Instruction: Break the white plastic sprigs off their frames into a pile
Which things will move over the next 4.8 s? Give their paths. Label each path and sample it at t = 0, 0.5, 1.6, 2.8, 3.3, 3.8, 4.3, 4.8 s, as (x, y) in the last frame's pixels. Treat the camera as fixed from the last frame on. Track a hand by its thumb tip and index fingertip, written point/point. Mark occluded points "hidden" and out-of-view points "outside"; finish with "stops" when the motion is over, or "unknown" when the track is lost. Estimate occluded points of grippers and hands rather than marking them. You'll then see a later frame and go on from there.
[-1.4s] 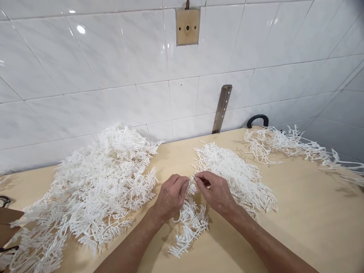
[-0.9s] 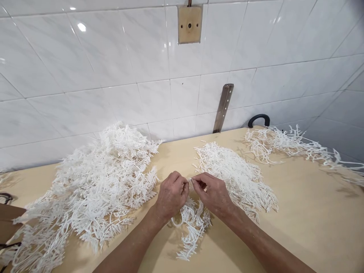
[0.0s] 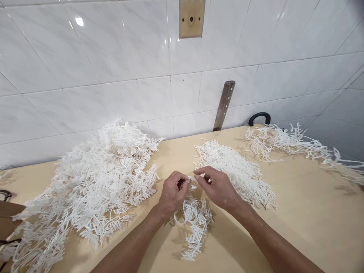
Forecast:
white plastic frame with sprigs: (195, 215) (195, 215) (195, 218) (200, 221) (201, 222) (197, 214) stops
left hand: (187, 181)/(188, 184) (190, 182)/(190, 186) (188, 184)/(190, 191) (194, 182)/(190, 189) (196, 183)/(190, 190) (185, 177)/(185, 183) (184, 179)/(185, 170) (191, 185)/(194, 186)
right hand: (199, 176)/(194, 174) (196, 180)/(190, 179) (198, 181)/(198, 187) (196, 184)/(194, 187) (199, 179)/(197, 184) (193, 180)/(190, 176) (193, 180)/(194, 185) (196, 181)/(195, 186)

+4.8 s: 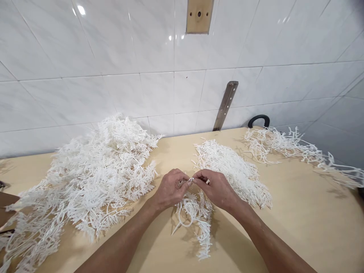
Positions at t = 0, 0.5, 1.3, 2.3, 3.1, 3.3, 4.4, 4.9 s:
right hand: (195, 179)/(193, 183) (198, 180)/(196, 185) (202, 172)/(200, 169) (193, 179)/(193, 183) (198, 179)/(196, 183) (198, 179)/(196, 183) (199, 175)/(196, 175) (192, 182)/(189, 183)

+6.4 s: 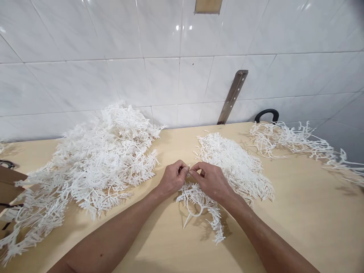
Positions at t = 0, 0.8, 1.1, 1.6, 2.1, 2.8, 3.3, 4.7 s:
white plastic frame with sprigs: (200, 200) (200, 193) (199, 195) (199, 195) (192, 193) (205, 195) (204, 190) (198, 194)
left hand: (187, 168)/(187, 174) (187, 164)/(185, 170) (188, 165)/(187, 170) (188, 164)/(185, 170) (185, 161)/(182, 166) (192, 167)/(193, 160) (193, 168)/(190, 168) (184, 169)/(188, 168)
right hand: (194, 171)/(191, 174) (213, 157)/(213, 153) (190, 171)/(189, 171) (191, 172)/(190, 178) (185, 174)/(184, 181) (193, 168)/(194, 170) (196, 166)/(199, 172) (189, 170)/(187, 170)

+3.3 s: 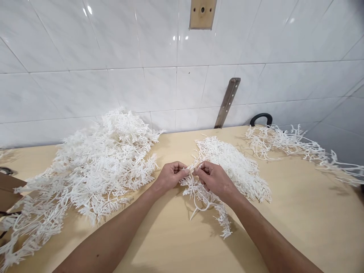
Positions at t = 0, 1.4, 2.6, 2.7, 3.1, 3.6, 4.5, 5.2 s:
white plastic frame with sprigs: (203, 193) (197, 197) (200, 201) (200, 201) (199, 200) (200, 200) (199, 198) (201, 201)
left hand: (192, 171)/(189, 172) (183, 172)/(187, 171) (190, 175)/(187, 182) (190, 177)/(186, 182) (194, 176)/(185, 181) (195, 176)/(187, 182) (194, 173)/(184, 181) (194, 177)/(186, 183)
right hand: (195, 170)/(197, 175) (188, 174)/(186, 173) (191, 170)/(191, 175) (190, 171)/(190, 174) (195, 170)/(195, 178) (196, 171)/(195, 177) (205, 162)/(203, 163) (199, 173)/(199, 181)

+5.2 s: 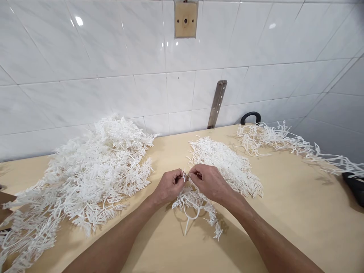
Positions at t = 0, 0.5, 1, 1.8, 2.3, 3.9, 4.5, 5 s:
white plastic frame with sprigs: (196, 202) (195, 198) (194, 201) (193, 196) (190, 195) (193, 191) (186, 194) (182, 194)
left hand: (188, 178)/(181, 185) (187, 175)/(181, 182) (186, 176)/(181, 183) (185, 172)/(178, 181) (185, 171)/(180, 179) (178, 163)/(183, 174) (171, 160)/(178, 168) (178, 168)/(178, 167)
right hand: (193, 174)/(193, 182) (198, 165)/(198, 166) (191, 173)/(190, 180) (203, 159)/(202, 157) (188, 174)/(190, 181) unknown

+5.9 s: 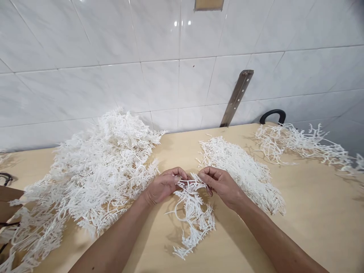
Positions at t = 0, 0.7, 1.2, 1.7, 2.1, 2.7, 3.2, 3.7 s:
left hand: (182, 180)/(186, 180) (193, 181)/(194, 183) (192, 180)/(190, 178) (192, 180)/(190, 178) (197, 181)/(194, 184) (195, 182)/(193, 182) (196, 176)/(194, 182) (190, 178)/(192, 183)
right hand: (200, 174)/(201, 181) (200, 178)/(198, 174) (200, 176)/(198, 174) (198, 176)/(197, 179) (202, 176)/(199, 177) (199, 176)/(197, 177) stops

